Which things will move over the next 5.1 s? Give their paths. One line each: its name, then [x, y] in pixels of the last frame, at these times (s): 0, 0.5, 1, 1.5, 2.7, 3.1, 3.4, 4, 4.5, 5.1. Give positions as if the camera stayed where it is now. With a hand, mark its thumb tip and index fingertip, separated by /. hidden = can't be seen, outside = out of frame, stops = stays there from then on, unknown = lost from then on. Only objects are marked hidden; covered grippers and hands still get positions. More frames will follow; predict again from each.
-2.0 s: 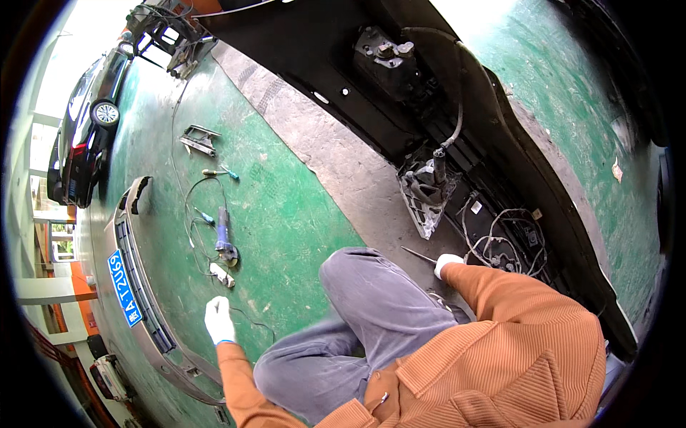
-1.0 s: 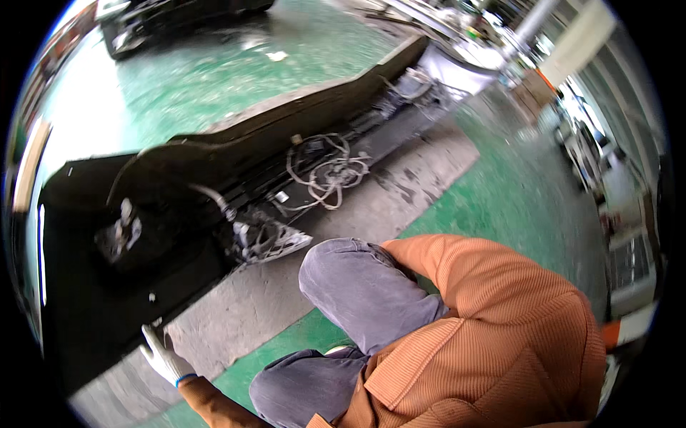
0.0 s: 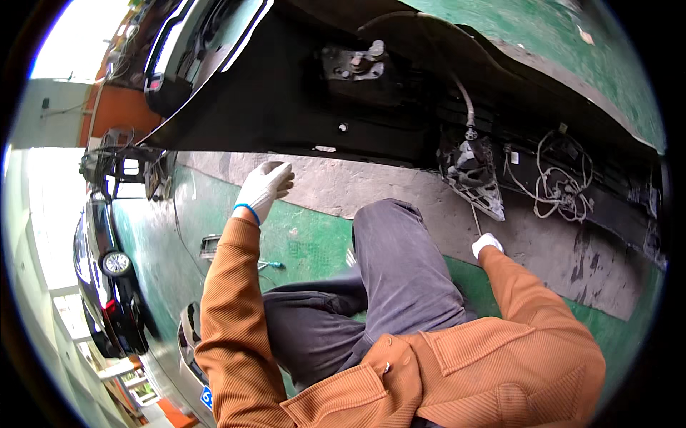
plastic bracket with washer cylinder and hose: [472, 174] [472, 174] [475, 170] [460, 157] [363, 132] [363, 124] [350, 116] [342, 119] stops
black car bumper: [439, 112] [439, 112] [430, 106] [431, 104] [429, 104] [423, 99] [415, 96] [439, 107] [415, 105] [414, 106]
left hand: [288, 161]/[289, 163] [267, 166]/[271, 164] [261, 147]/[263, 150] [265, 134]/[265, 139] [272, 138]/[274, 146] [269, 134]/[273, 137] [268, 136]/[271, 139] [259, 139]/[261, 141] stops
right hand: [479, 246]/[484, 245] [481, 250]/[493, 245] [496, 178]/[511, 160] [460, 125]/[464, 126] [368, 162]/[397, 117] [382, 164]/[399, 118] [361, 158]/[389, 112] [353, 160]/[382, 115] [360, 158]/[387, 113] [359, 155]/[385, 110]

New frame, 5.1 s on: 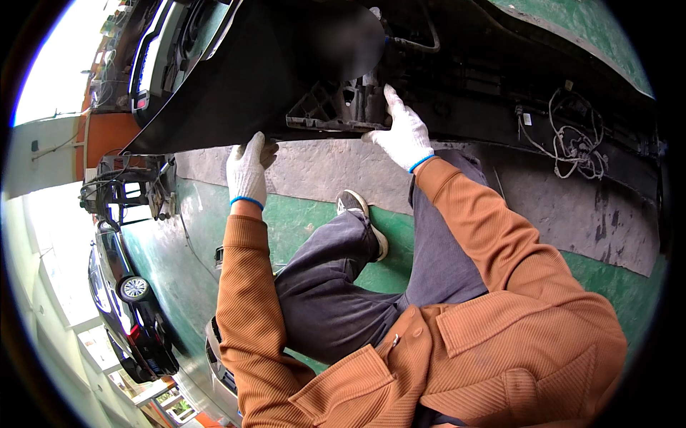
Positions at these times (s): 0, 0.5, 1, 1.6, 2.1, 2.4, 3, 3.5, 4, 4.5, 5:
plastic bracket with washer cylinder and hose: [345, 105] [331, 108] [321, 109] [322, 108] [332, 106] [346, 105] [351, 95] [345, 98] [342, 100] [357, 108] [358, 118]
black car bumper: [423, 75] [424, 76] [427, 78] [429, 78] [417, 74] [418, 67] [375, 75] [388, 84] [390, 71] [366, 65] [368, 71]
left hand: [258, 134]/[263, 138] [258, 135]/[264, 139] [256, 141]/[262, 140] [254, 139]/[261, 139] [292, 103]/[274, 99] [303, 109]/[297, 99] [254, 133]/[268, 128] [281, 117]/[288, 116] [281, 132]/[285, 126] [286, 138]/[287, 133] [295, 141]/[288, 133]
right hand: [368, 137]/[388, 86] [357, 141]/[372, 88] [344, 143]/[363, 90] [342, 146]/[363, 91] [349, 143]/[365, 93] [360, 143]/[379, 91] [366, 132]/[386, 79] [342, 101]/[366, 85] [338, 106]/[369, 87] [352, 117]/[376, 94] [356, 120]/[377, 98]

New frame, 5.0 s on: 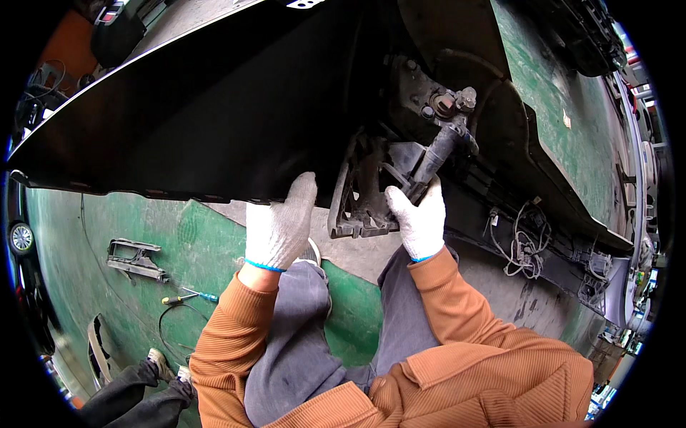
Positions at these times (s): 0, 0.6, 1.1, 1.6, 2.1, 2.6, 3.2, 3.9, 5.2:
green-handled screwdriver: [463, 289] [463, 289] [463, 289] [463, 289] hidden hidden [450, 284] [471, 301] [434, 278]
plastic bracket with washer cylinder and hose: [386, 184] [365, 178] [355, 163] [345, 160] [347, 148] [353, 149] [364, 152] [371, 150] [373, 140]
black car bumper: [461, 160] [450, 170] [431, 159] [431, 157] [442, 162] [452, 161] [455, 169] [458, 170] [461, 169]
left hand: [313, 187]/[304, 170] [270, 203]/[289, 178] [247, 184]/[250, 168] [246, 166]/[258, 161] [263, 151]/[274, 142] [316, 176]/[302, 159] [317, 173]/[306, 149] [394, 194]/[370, 163] [389, 176]/[363, 156]
right hand: [389, 189]/[413, 170] [369, 184]/[401, 166] [360, 179]/[393, 156] [351, 176]/[388, 152] [361, 171]/[391, 138] [449, 212]/[453, 196] [444, 300]/[450, 290] [476, 328]/[475, 312] [437, 294]/[443, 268]

